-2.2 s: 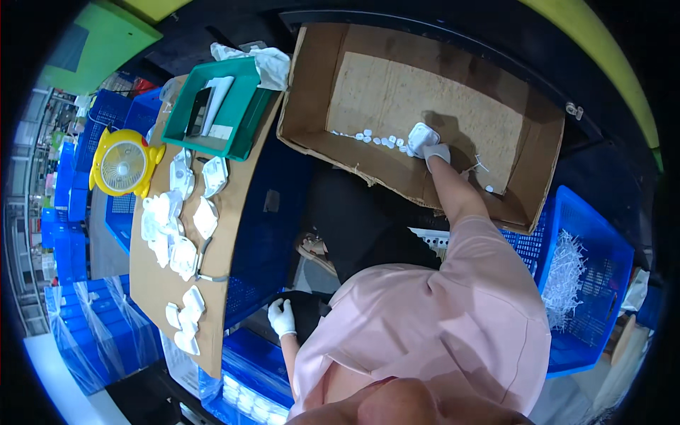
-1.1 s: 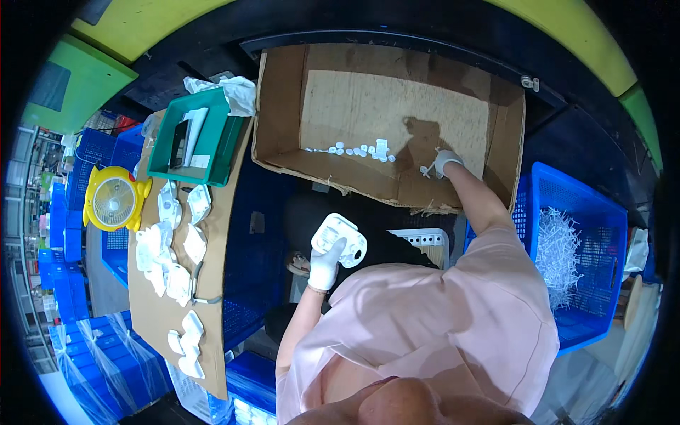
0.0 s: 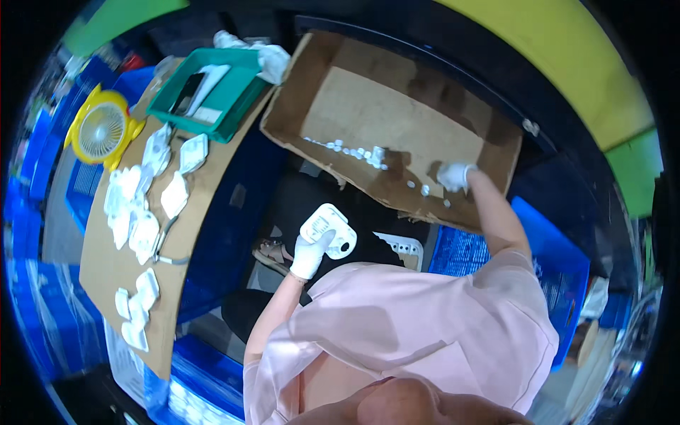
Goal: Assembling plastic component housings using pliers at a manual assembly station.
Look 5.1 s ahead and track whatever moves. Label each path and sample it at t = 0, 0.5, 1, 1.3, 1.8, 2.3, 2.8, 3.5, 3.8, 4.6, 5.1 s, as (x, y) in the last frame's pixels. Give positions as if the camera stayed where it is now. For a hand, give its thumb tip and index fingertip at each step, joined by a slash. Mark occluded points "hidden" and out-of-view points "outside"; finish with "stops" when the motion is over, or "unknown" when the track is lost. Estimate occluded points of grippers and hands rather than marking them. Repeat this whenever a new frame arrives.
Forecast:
white plastic housing plate with hole: (329, 231) (340, 224) (338, 227) (339, 226) stops
small white rectangular plastic piece: (377, 155) (377, 155) (377, 155) (317, 132) (320, 142) (312, 196) hidden hidden hidden hidden hidden
bunch of small white plastic caps: (348, 150) (348, 150) (319, 143) (312, 142) (312, 142) (312, 142) (317, 143) (321, 142) (325, 142) (361, 135) hidden
right hand: (447, 187)/(445, 184) (409, 186)/(416, 186) (340, 143)/(342, 139) (327, 129)/(330, 122) (334, 131)/(336, 134) (328, 186)/(325, 187) (329, 140)/(311, 132) (329, 144)/(318, 143) (334, 146)/(325, 146) (355, 129)/(356, 125) (550, 161)/(556, 166)

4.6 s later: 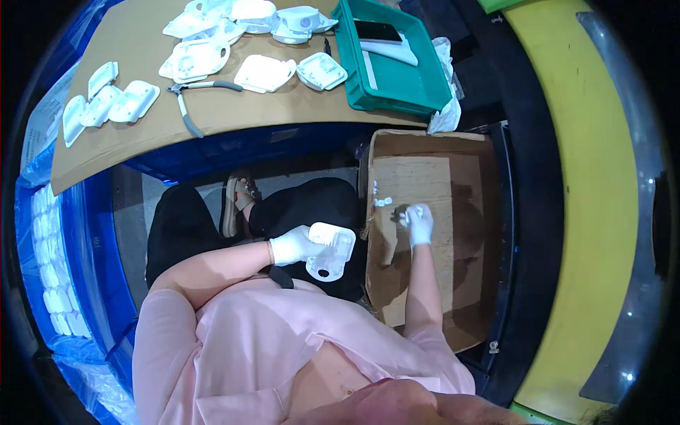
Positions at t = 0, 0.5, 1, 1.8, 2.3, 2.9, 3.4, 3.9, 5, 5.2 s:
right hand: (407, 208)/(410, 207) (476, 369)/(476, 376) (449, 411)/(454, 414) (378, 202)/(391, 186) (376, 196)/(371, 182) (373, 193)/(369, 188) (375, 197)/(374, 196) (372, 208)/(370, 197) (374, 197)/(371, 191) (374, 197)/(371, 192)

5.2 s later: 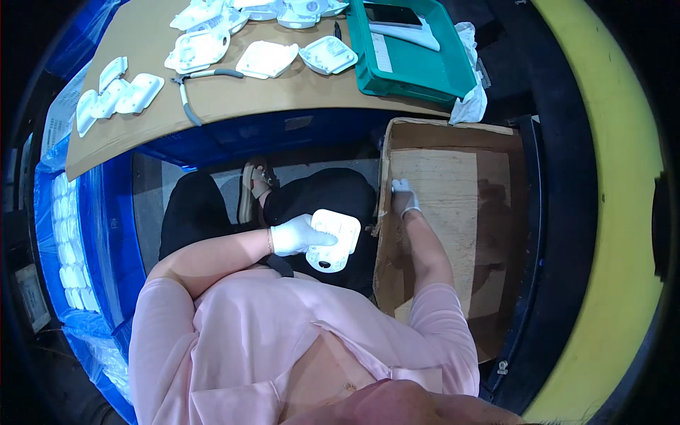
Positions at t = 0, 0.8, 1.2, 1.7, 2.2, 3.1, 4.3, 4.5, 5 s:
white plastic housing plate with hole: (333, 240) (333, 240) (334, 240) (335, 239) (337, 241) (319, 229) (225, 208) (204, 204) (209, 202)
left hand: (333, 241)/(341, 232) (334, 240)/(342, 233) (335, 239)/(343, 231) (333, 239)/(343, 231) (337, 240)/(347, 236) (316, 233)/(329, 224) (219, 214)/(236, 208) (201, 212)/(219, 201) (204, 212)/(222, 201)
right hand: (396, 191)/(393, 186) (392, 186)/(392, 186) (392, 185)/(391, 188) (452, 242)/(458, 238) (452, 417)/(460, 416) (480, 294)/(490, 290) (239, 217)/(238, 216) (239, 208)/(238, 205) (241, 200)/(238, 194)

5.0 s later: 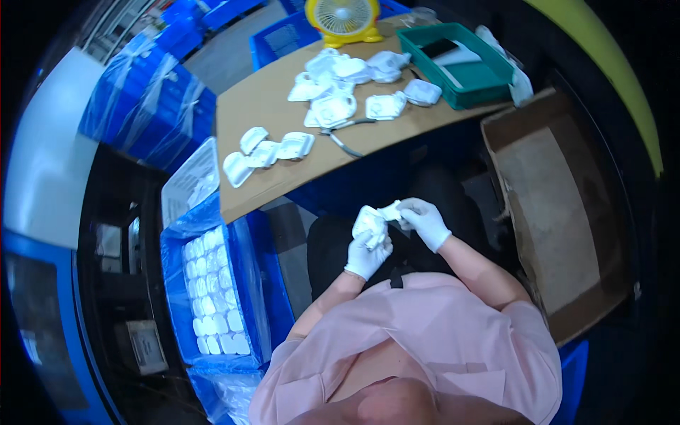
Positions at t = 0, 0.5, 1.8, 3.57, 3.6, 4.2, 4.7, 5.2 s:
white plastic housing plate with hole: (370, 225) (351, 252) (356, 262) (332, 247) (332, 247) (338, 251) (339, 251) (327, 248)
grey-handled cutting pliers: (340, 133) (340, 133) (333, 141) (359, 273) (360, 273) (363, 273) (367, 271) (363, 265)
left hand: (368, 233)/(380, 224) (353, 260)/(358, 247) (358, 279)/(359, 243) (323, 267)/(323, 228) (327, 266)/(324, 228) (338, 260)/(333, 234) (336, 260)/(334, 234) (323, 262)/(320, 229)
right hand: (400, 211)/(396, 209) (214, 178)/(209, 156) (343, 148)/(348, 134) (402, 267)/(373, 251) (402, 268)/(374, 252) (400, 265)/(375, 255) (403, 264)/(382, 259) (399, 264)/(378, 252)

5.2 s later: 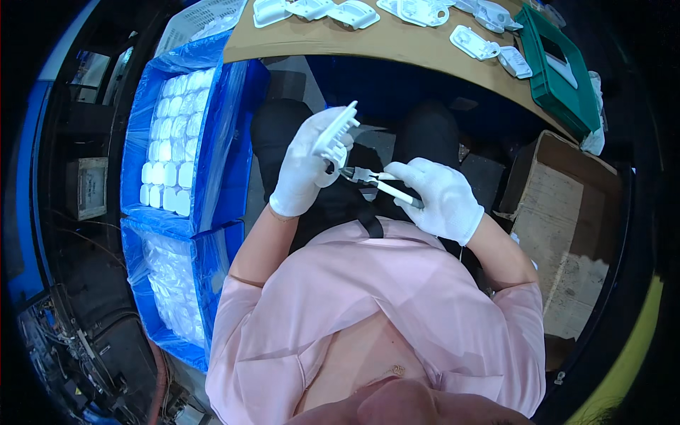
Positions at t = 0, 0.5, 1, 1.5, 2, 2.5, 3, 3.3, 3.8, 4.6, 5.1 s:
white plastic housing plate with hole: (335, 136) (359, 161) (346, 145) (308, 133) (300, 129) (314, 127) (352, 111) (411, 87) (464, 30) stops
white plastic housing plate with hole: hidden hidden hidden hidden (514, 244) (514, 244) (514, 244) (514, 244) (514, 244) (510, 246) (534, 191)
grey-handled cutting pliers: (377, 181) (381, 182) (375, 177) (382, 168) (388, 160) (399, 164) (454, 155) (461, 154) (488, 165) (509, 252) (565, 205)
left hand: (327, 151)/(341, 111) (353, 193)/(374, 140) (344, 170)/(356, 127) (271, 139)/(321, 103) (251, 122)/(313, 100) (271, 115)/(326, 100) (324, 88)/(371, 93) (398, 55)/(428, 74) (411, 115)/(417, 96) (395, 159)/(390, 146) (427, 154)/(424, 141)
right hand: (406, 199)/(392, 174) (406, 197)/(393, 172) (402, 191)/(393, 173) (402, 196)/(394, 164) (409, 189)/(404, 150) (421, 191)/(420, 153) (461, 175)/(439, 160) (472, 173)/(449, 159) (484, 186)/(473, 168) (502, 261)/(509, 260) (536, 204)/(548, 190)

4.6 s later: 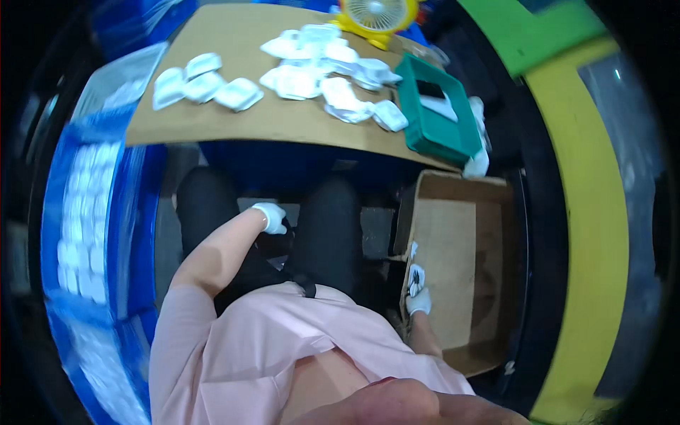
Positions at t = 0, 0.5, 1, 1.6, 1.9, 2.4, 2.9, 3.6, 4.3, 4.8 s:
white plastic housing plate with hole: (415, 279) (421, 229) (277, 202) (277, 186) (286, 194) (293, 201) (299, 210) (280, 191) (270, 188) (310, 38)
grey-handled cutting pliers: (415, 285) (454, 231) (308, 196) (289, 225) (293, 232) (293, 237) (297, 245) (305, 220) (298, 227) (289, 224)
left hand: (285, 232)/(279, 219) (311, 224)/(308, 210) (273, 194)/(278, 185) (267, 182)/(280, 162) (282, 198)/(292, 174) (288, 210)/(297, 189) (295, 220)/(303, 201) (262, 182)/(282, 168) (249, 168)/(272, 164) (314, 57)/(319, 61)
right hand: (412, 295)/(419, 291) (424, 241)/(434, 224) (292, 214)/(300, 196) (300, 250)/(299, 222) (301, 251)/(300, 229) (303, 250)/(301, 242) (305, 251)/(305, 248) (306, 236)/(295, 222) (294, 246)/(296, 206) (283, 237)/(286, 207)

